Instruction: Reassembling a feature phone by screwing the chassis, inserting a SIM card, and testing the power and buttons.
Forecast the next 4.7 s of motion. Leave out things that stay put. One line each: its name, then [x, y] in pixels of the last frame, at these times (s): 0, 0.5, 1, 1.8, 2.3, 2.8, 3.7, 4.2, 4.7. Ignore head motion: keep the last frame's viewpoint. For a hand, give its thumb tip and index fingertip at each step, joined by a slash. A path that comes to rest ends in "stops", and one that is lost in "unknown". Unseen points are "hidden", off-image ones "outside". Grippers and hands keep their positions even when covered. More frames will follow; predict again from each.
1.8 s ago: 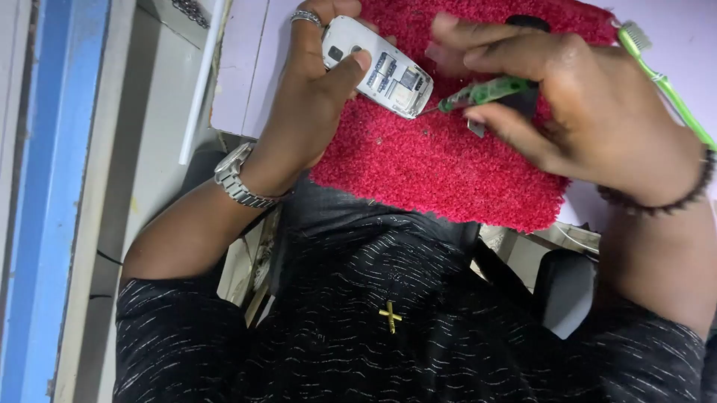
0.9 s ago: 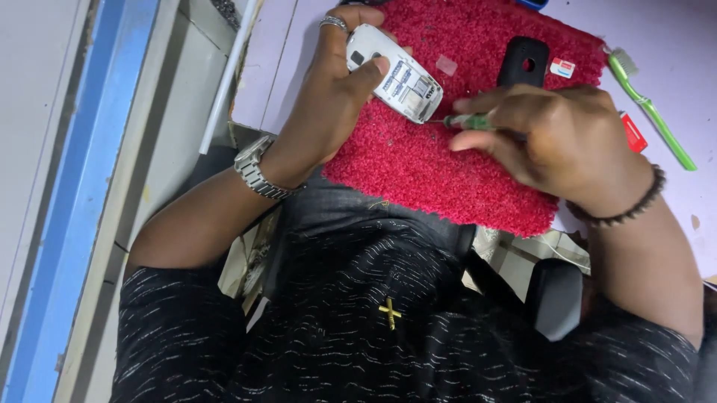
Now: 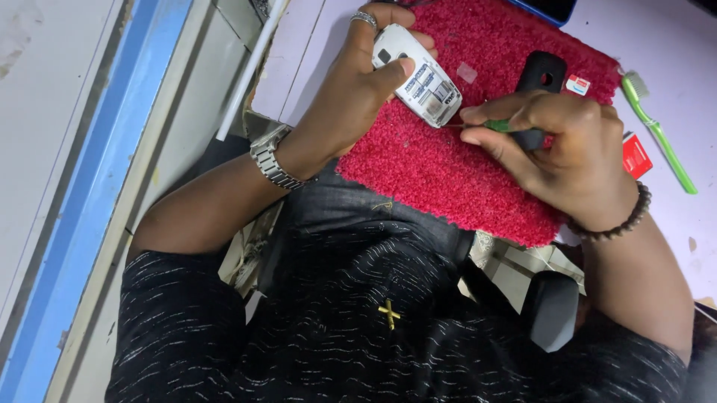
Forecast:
white feature phone: [417, 76] [420, 70] [394, 89] [413, 93] [420, 96] [407, 93] [405, 94] [404, 93] [398, 88]
green screwdriver: [500, 125] [525, 84] [547, 47] [552, 46] [548, 64] [487, 52] [487, 61] [473, 95] [377, 107]
left hand: [411, 65]/[412, 23] [408, 39]/outside [407, 54]/[391, 31] [427, 64]/[415, 37] [399, 40]/[429, 16] [379, 37]/[426, 19] [382, 35]/outside [385, 37]/outside [371, 30]/[427, 21]

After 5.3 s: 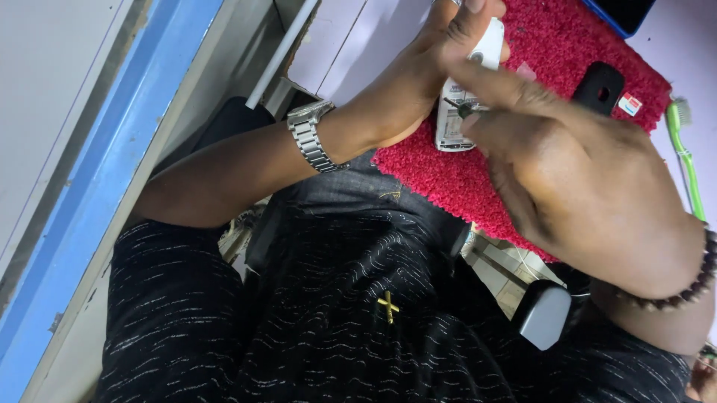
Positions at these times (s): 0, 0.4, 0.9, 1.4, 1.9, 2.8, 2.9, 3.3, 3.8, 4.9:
white feature phone: [467, 85] [464, 83] [465, 82] [485, 80] [495, 87] [494, 92] [495, 90] [499, 91] [502, 81] [483, 136]
green screwdriver: [466, 111] [473, 106] [499, 108] [488, 130] [477, 156] [617, 138] [614, 138] [577, 126] hidden [577, 183]
black phone back cover: [594, 98] [594, 98] [594, 98] [594, 98] [594, 98] [594, 98] [594, 98] [594, 98] [594, 98] [583, 134]
small metal blade: [557, 137] [557, 137] [557, 137] [557, 137] [557, 137] [557, 137] [557, 137] [557, 137] [557, 137] [567, 149]
left hand: [471, 14]/outside [460, 2]/[499, 11] [462, 5]/[499, 6] [474, 10]/[507, 18] outside/[511, 20] [493, 14]/[513, 24] [494, 13]/[514, 22] [502, 22]/[525, 25] [523, 59]/outside [517, 121]/[505, 100]
right hand: [474, 134]/[485, 141] [455, 120]/[497, 127] [467, 117]/[527, 94] [455, 137]/[475, 134] [448, 121]/[470, 148] [601, 107]/[642, 131] [590, 108]/[623, 135] [560, 142]/[557, 155] [648, 176]/[636, 142] [539, 180]/[597, 150]

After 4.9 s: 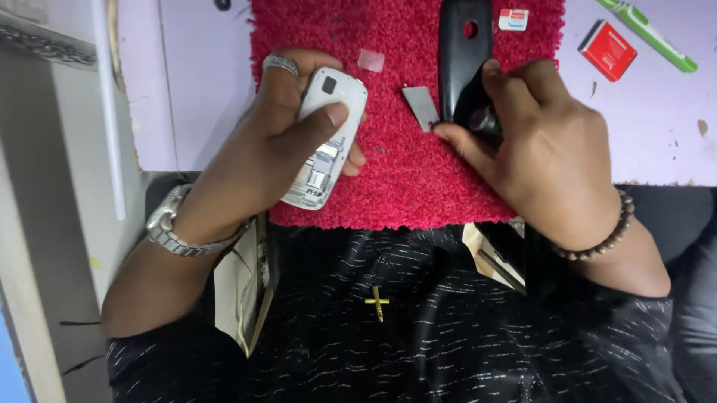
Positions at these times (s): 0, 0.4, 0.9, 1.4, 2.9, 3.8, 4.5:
white feature phone: [325, 139] [325, 138] [323, 133] [187, 122] [298, 99] [282, 99] [292, 98]
green screwdriver: [484, 120] [529, 92] [488, 98] [448, 142] outside [460, 24] [441, 23]
black phone back cover: [466, 62] [446, 14] stops
small metal blade: [421, 107] [409, 109] [409, 109] [404, 107] [452, 152] stops
left hand: [342, 111]/[337, 85] [350, 130]/[342, 86] [346, 140]/[338, 81] [136, 68]/[198, 65] [318, 102]/[296, 53] [295, 96]/[273, 32] [303, 95]/[280, 42]
right hand: [440, 136]/[491, 71] [504, 86]/[516, 26] [481, 83]/[491, 43] [422, 123]/[445, 90] [347, 10]/[370, 11] [477, 6]/outside [440, 21]/outside

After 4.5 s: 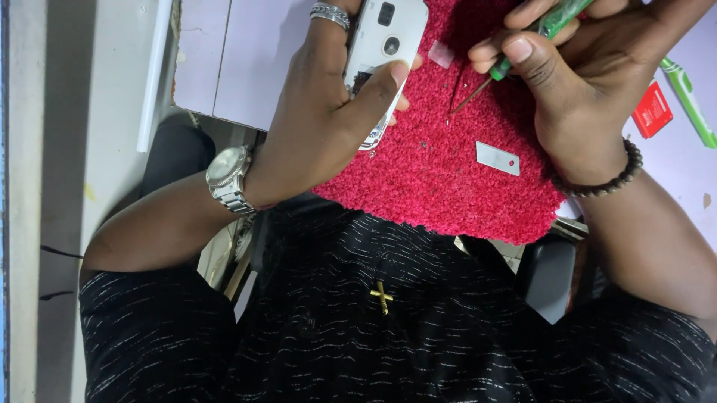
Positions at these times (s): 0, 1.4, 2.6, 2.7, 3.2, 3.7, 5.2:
white feature phone: [380, 67] [419, 144] [417, 144] [417, 144] [414, 147] [409, 152] [409, 145]
green screwdriver: [540, 30] [632, 42] [622, 57] [621, 58] [617, 75] [592, 147] [564, 114]
left hand: [399, 66]/[382, 6] [440, 148]/[457, 86] [437, 144]/[452, 84] [437, 144]/[452, 83] [432, 146]/[446, 89] [430, 146]/[445, 93] [432, 140]/[440, 86]
right hand: [534, 28]/outside [614, 42]/[658, 26] [578, 57]/[592, 54] [579, 58]/[604, 48] [561, 83]/[599, 62] [517, 107]/[527, 112] [512, 142]/[513, 94]

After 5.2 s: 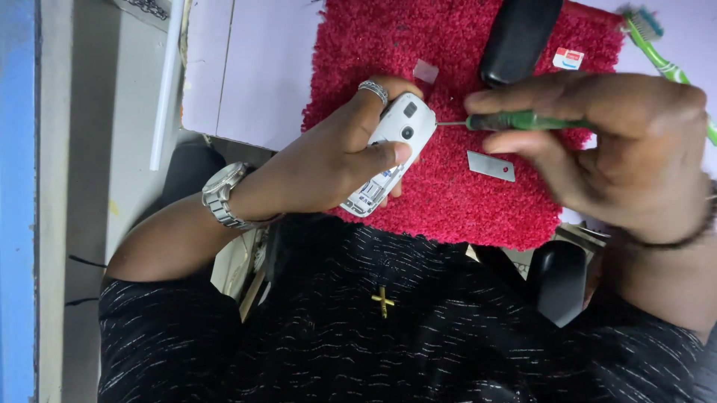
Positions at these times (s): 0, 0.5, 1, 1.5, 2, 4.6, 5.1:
white feature phone: [389, 154] [391, 154] [397, 153] [396, 152] [283, 91] [401, 110] [386, 118]
green screwdriver: [523, 121] [545, 87] hidden hidden hidden hidden [594, 188]
clear plastic box of screws: hidden hidden hidden hidden hidden [701, 103] [473, 131]
left hand: [405, 149]/[419, 98] [410, 147]/[422, 99] [418, 149]/[425, 95] [416, 147]/[423, 91] [282, 85]/[294, 21] [413, 105]/[396, 26] [403, 117]/[407, 78]
right hand: [476, 149]/[476, 104] [486, 121]/[582, 42] [520, 14]/[578, 35] [482, 42]/[524, 50] [512, 113]/[534, 116] [640, 204]/[650, 202] [552, 170]/[534, 141]

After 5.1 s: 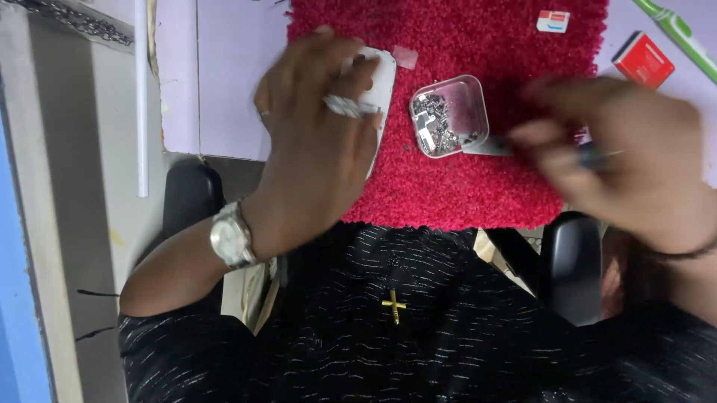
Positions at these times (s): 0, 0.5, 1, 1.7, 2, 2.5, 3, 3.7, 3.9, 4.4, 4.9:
green screwdriver: [588, 158] [570, 6] [577, 52] [570, 74] [577, 87] [576, 103] [573, 108] [569, 109] [567, 110] [565, 114] [557, 111]
left hand: [377, 110]/[373, 69] [434, 154]/[439, 130] [425, 159]/[425, 127] [440, 190]/[453, 170] [436, 169]/[411, 148] [448, 233]/[426, 116] [426, 226]/[447, 119] [427, 223]/[435, 117] [432, 222]/[426, 126] [426, 224]/[440, 119] [429, 218]/[441, 121]
right hand: [541, 145]/[520, 117] outside/[571, 13] [582, 45]/[566, 40] [573, 62]/[565, 52] [582, 73]/[572, 61] [572, 90]/[572, 84] [569, 101]/[565, 87] [561, 107]/[554, 86] [554, 103]/[554, 90] [541, 108]/[546, 95] [541, 116]/[597, 63]

